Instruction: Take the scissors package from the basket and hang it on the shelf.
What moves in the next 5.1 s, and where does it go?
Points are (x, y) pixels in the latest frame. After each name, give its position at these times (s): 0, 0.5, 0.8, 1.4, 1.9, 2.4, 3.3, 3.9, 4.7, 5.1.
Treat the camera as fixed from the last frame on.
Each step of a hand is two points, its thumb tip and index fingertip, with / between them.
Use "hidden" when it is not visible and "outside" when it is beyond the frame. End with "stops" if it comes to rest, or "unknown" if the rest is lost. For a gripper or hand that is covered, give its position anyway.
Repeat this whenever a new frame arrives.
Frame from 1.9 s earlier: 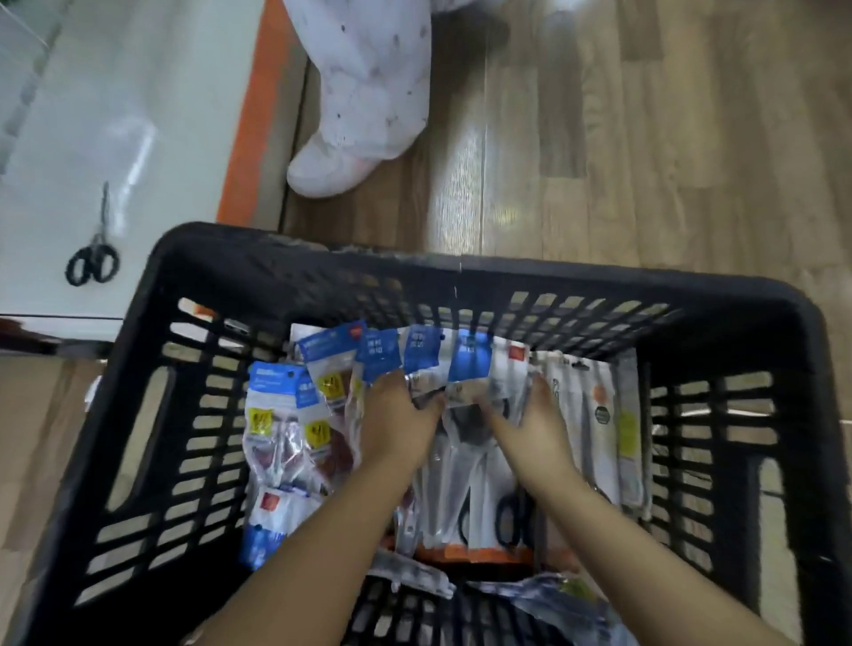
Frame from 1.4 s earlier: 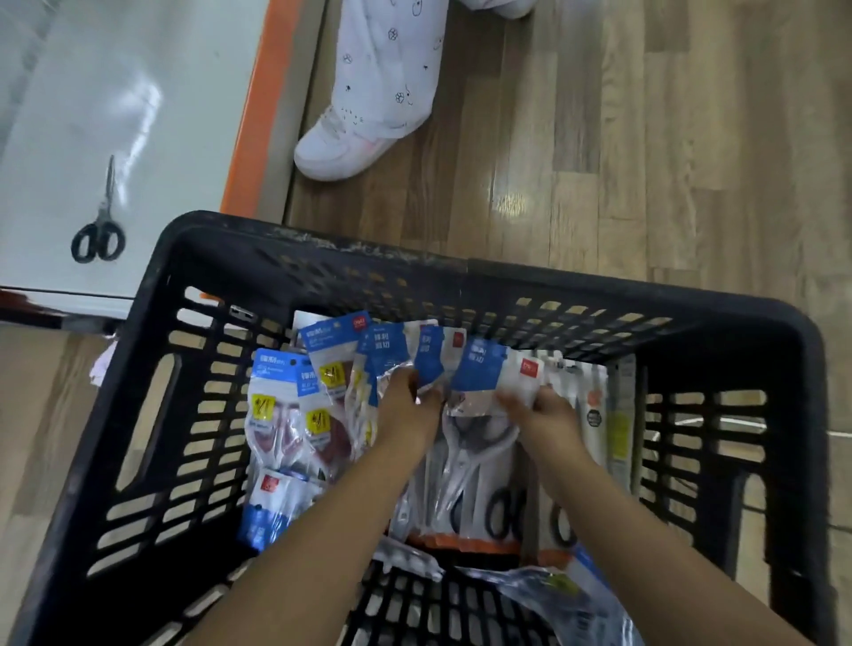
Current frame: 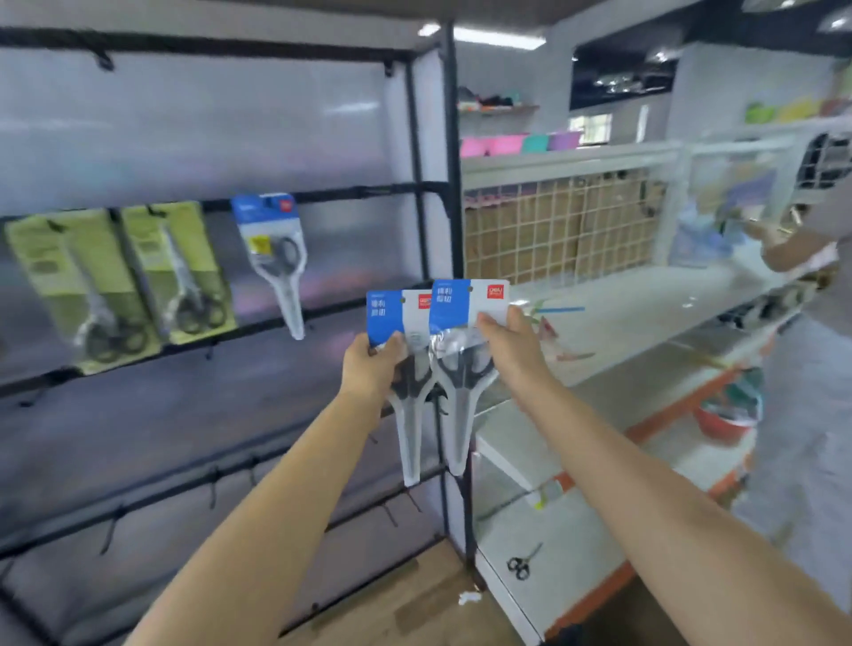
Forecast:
grey-handled scissors in blue and white package: (465, 362) (323, 359) (274, 286) (240, 252) (247, 254) (244, 252) (192, 232) (192, 232) hidden hidden
grey-handled scissors in blue and white package: (406, 373) (284, 377) (253, 318) (226, 295) (233, 299) (233, 304) (284, 287) (278, 258) (272, 253) (270, 254)
left hand: (396, 335)/(395, 338) (269, 340)/(271, 348) (235, 283)/(238, 289) (208, 260)/(211, 266) (215, 265)/(218, 269) (219, 270)/(224, 275) (286, 295)/(283, 294) (274, 260)/(266, 264) (264, 255)/(257, 257) (267, 263)/(246, 258)
right hand: (481, 315)/(477, 309) (362, 316)/(358, 312) (320, 243)/(318, 246) (284, 203)/(281, 216) (282, 208)/(287, 221) (276, 208)/(288, 226) (289, 234)/(286, 234) (287, 194)/(283, 191) (287, 218)/(280, 193) (308, 238)/(307, 203)

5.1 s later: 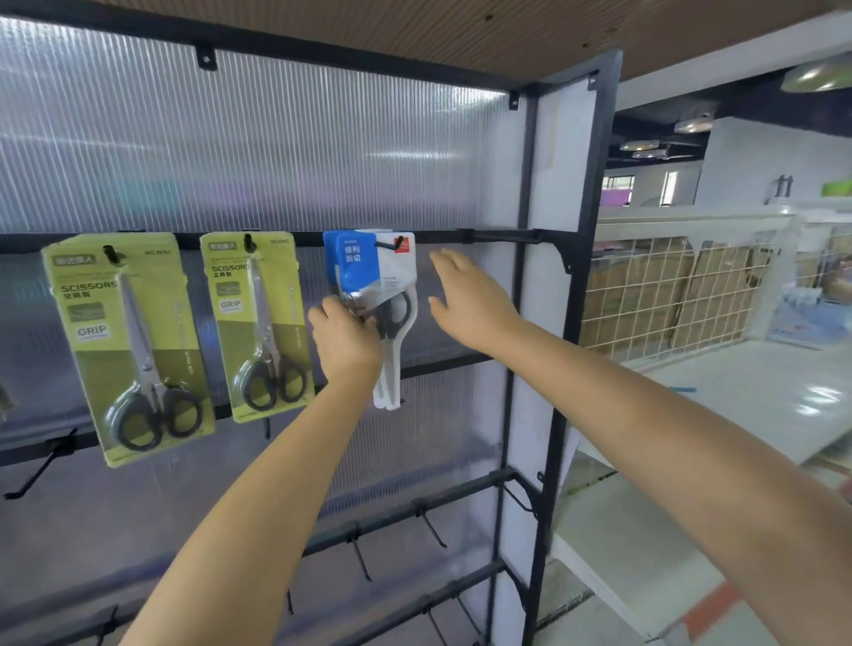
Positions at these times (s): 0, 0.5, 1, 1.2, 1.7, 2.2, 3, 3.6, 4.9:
left hand: (368, 318)/(340, 309) (592, 404)/(561, 368) outside outside outside outside outside outside outside
right hand: (433, 292)/(433, 247) (633, 400)/(633, 370) outside outside outside outside outside outside outside

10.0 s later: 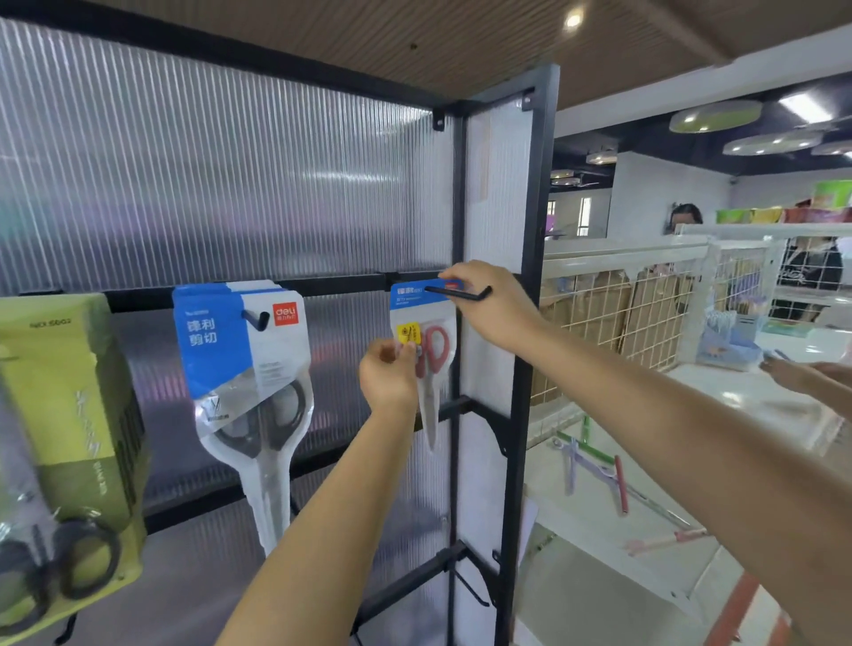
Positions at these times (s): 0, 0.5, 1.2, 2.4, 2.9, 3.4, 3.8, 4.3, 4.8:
red-handled scissors in blue-topped package: (426, 349) (403, 342) (410, 329) stops
left hand: (408, 343)/(409, 349) (373, 336)/(380, 344) (584, 492)/(558, 453) outside outside outside outside outside outside
right hand: (451, 294)/(439, 283) (428, 319)/(421, 264) (602, 459)/(596, 412) unknown

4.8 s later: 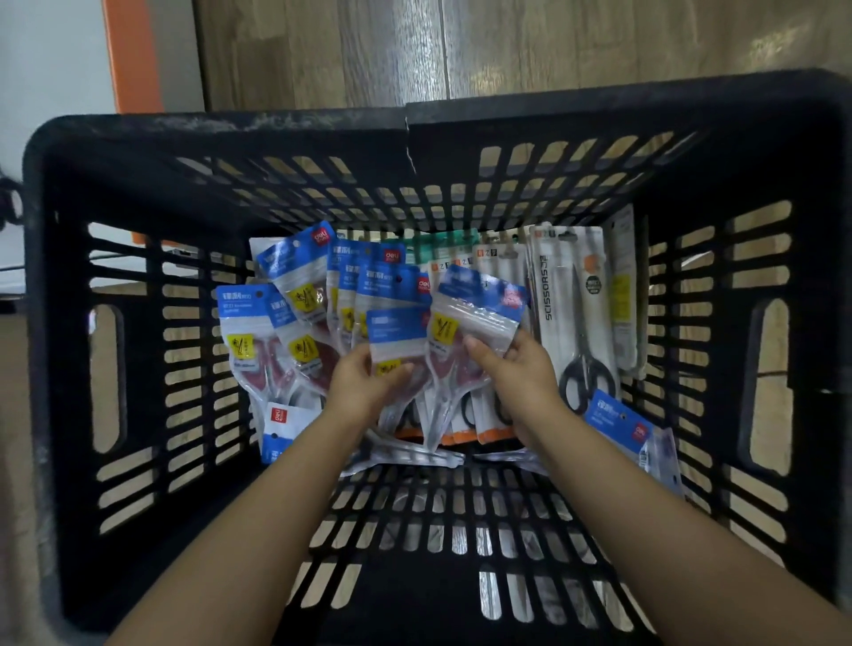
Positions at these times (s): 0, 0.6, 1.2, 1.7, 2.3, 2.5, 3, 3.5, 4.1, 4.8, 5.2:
red-handled scissors in blue-topped package: (399, 373) outside hidden hidden hidden hidden hidden hidden hidden hidden hidden
left hand: (408, 364)/(398, 347) outside unknown
right hand: (468, 338)/(473, 327) (342, 9)/(350, 22) unknown

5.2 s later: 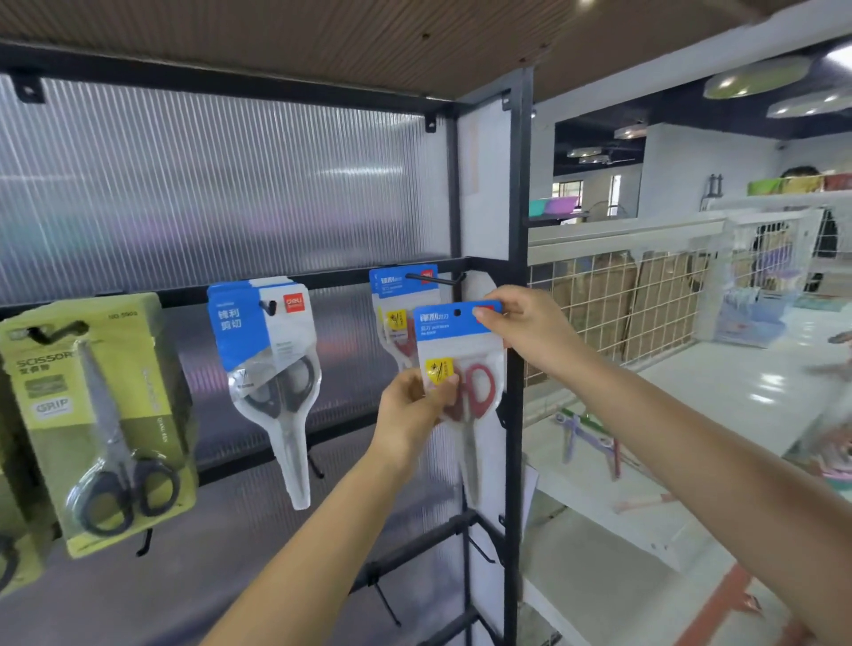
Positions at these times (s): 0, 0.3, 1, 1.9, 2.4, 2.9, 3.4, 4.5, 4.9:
red-handled scissors in blue-topped package: (462, 388) (471, 358) (443, 344) (415, 335) (413, 335) (413, 335) hidden hidden hidden
left hand: (454, 375)/(450, 376) (456, 356)/(452, 359) (427, 345)/(426, 350) (395, 347)/(387, 349) (461, 423)/(442, 416) outside outside outside outside
right hand: (476, 310)/(473, 316) (478, 275)/(476, 280) (458, 278)/(456, 273) (453, 323)/(453, 281) (492, 417)/(496, 380) outside unknown

